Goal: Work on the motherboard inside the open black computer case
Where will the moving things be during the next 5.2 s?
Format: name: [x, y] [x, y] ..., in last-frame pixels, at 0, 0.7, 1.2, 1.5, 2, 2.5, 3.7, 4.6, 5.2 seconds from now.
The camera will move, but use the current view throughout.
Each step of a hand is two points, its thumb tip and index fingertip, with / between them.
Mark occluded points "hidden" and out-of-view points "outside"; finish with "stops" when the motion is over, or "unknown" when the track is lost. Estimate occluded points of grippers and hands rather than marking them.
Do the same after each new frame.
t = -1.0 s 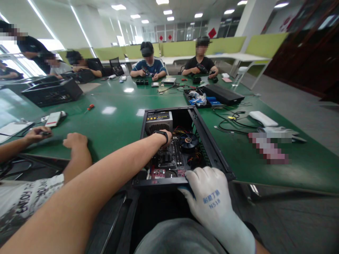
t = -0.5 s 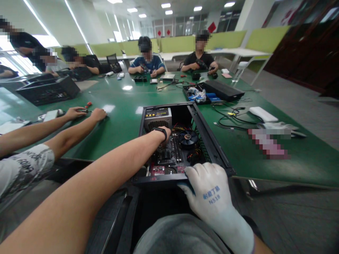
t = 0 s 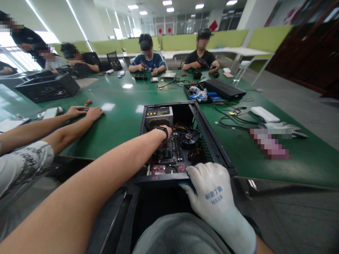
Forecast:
open black computer case: [180, 142] [179, 141] [179, 141] [179, 141] [179, 141] [177, 136] [170, 103] [178, 141] [180, 145]
left hand: [165, 147]/[165, 138] [166, 149]/[166, 138] [167, 149]/[166, 139] [166, 150]/[166, 141] [171, 148]/[167, 139] [178, 119]/[173, 123] [154, 104]/[154, 110] [170, 138]/[169, 134] [169, 150]/[167, 141]
right hand: [185, 182]/[189, 174] [185, 182]/[189, 174] [185, 181]/[189, 174] [185, 181]/[189, 173] [185, 181]/[189, 173] [181, 165]/[188, 158] [171, 113]/[174, 107] [185, 178]/[189, 170] [187, 187]/[191, 180]

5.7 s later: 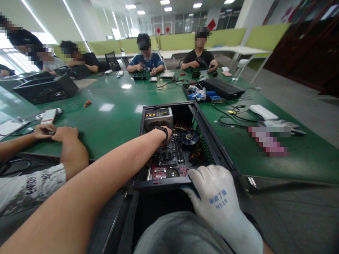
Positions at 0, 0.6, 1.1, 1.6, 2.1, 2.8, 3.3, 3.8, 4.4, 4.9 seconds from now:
open black computer case: [180, 144] [179, 144] [180, 144] [180, 143] [180, 143] [180, 144] [180, 143] [178, 138] [167, 105] [167, 102]
left hand: [167, 150]/[166, 142] [165, 150]/[166, 139] [165, 149]/[165, 139] [167, 150]/[166, 139] [166, 150]/[166, 139] [168, 151]/[166, 141] [170, 149]/[167, 142] [176, 127]/[169, 128] [156, 100]/[158, 104] [151, 107]/[151, 111]

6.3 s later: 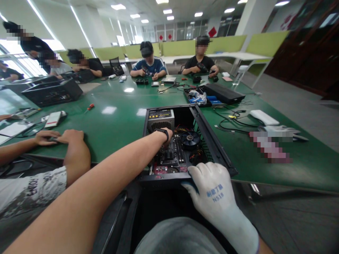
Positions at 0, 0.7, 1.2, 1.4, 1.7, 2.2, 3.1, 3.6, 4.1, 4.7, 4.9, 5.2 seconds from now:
open black computer case: [181, 145] [181, 144] [181, 143] [181, 143] [181, 144] [182, 144] [177, 130] [169, 106] [171, 110] [178, 143] stops
right hand: [187, 182]/[191, 175] [187, 181]/[191, 173] [187, 181]/[191, 173] [187, 181]/[191, 172] [187, 181]/[191, 173] [187, 181]/[190, 172] [181, 147]/[186, 140] [172, 112]/[175, 106] [172, 121]/[177, 116] [183, 173]/[187, 166] [187, 185]/[190, 178] [186, 186]/[190, 179]

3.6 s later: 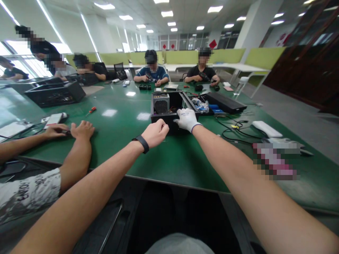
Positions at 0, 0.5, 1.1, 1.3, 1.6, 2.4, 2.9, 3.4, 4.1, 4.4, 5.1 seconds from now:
open black computer case: [173, 113] [176, 119] [183, 153] [184, 158] stops
left hand: [167, 124]/[166, 129] [164, 119]/[163, 123] [174, 147]/[172, 142] [173, 157]/[172, 149] [169, 163]/[169, 151] [168, 161]/[168, 151] [165, 160]/[168, 150] [164, 160]/[167, 150] stops
right hand: [176, 119]/[179, 114] [175, 129]/[181, 124] [188, 187]/[192, 179] [191, 200]/[195, 193] [190, 201]/[195, 194] [191, 201]/[195, 192] stops

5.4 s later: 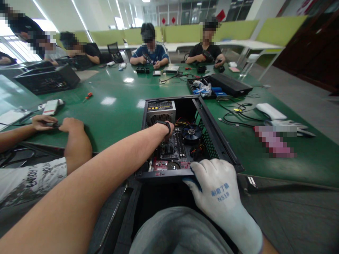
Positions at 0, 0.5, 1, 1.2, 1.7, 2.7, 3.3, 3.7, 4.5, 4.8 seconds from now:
open black computer case: [183, 138] [183, 137] [183, 137] [180, 127] [171, 96] [180, 124] [183, 138] stops
left hand: [164, 143]/[166, 136] [168, 144]/[168, 138] [180, 124]/[174, 124] [179, 105]/[172, 112] [163, 94]/[162, 101] [176, 117]/[174, 113] [171, 138]/[173, 131] [166, 140]/[168, 137] stops
right hand: [190, 178]/[193, 170] [189, 178]/[193, 170] [188, 173]/[193, 167] [185, 149]/[191, 144] [175, 101]/[178, 95] [181, 145]/[188, 139] [188, 177]/[194, 171] stops

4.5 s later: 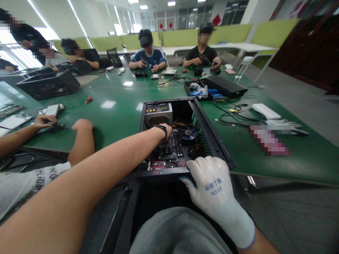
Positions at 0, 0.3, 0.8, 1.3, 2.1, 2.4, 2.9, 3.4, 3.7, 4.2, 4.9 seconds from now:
open black computer case: [179, 138] [179, 137] [179, 137] [180, 138] [169, 100] [168, 98] [175, 118] [180, 137] stops
left hand: [163, 144]/[166, 136] [164, 143]/[166, 136] [163, 144]/[165, 138] [178, 133]/[172, 132] [154, 97]/[153, 107] [152, 101]/[152, 106] [167, 109]/[166, 104] [168, 140]/[169, 135] [164, 145]/[166, 136] stops
right hand: [184, 177]/[189, 169] [185, 176]/[189, 169] [185, 176]/[190, 170] [185, 176]/[190, 169] [172, 107]/[175, 101] [172, 105]/[175, 99] [178, 135]/[183, 128] [188, 173]/[191, 165] stops

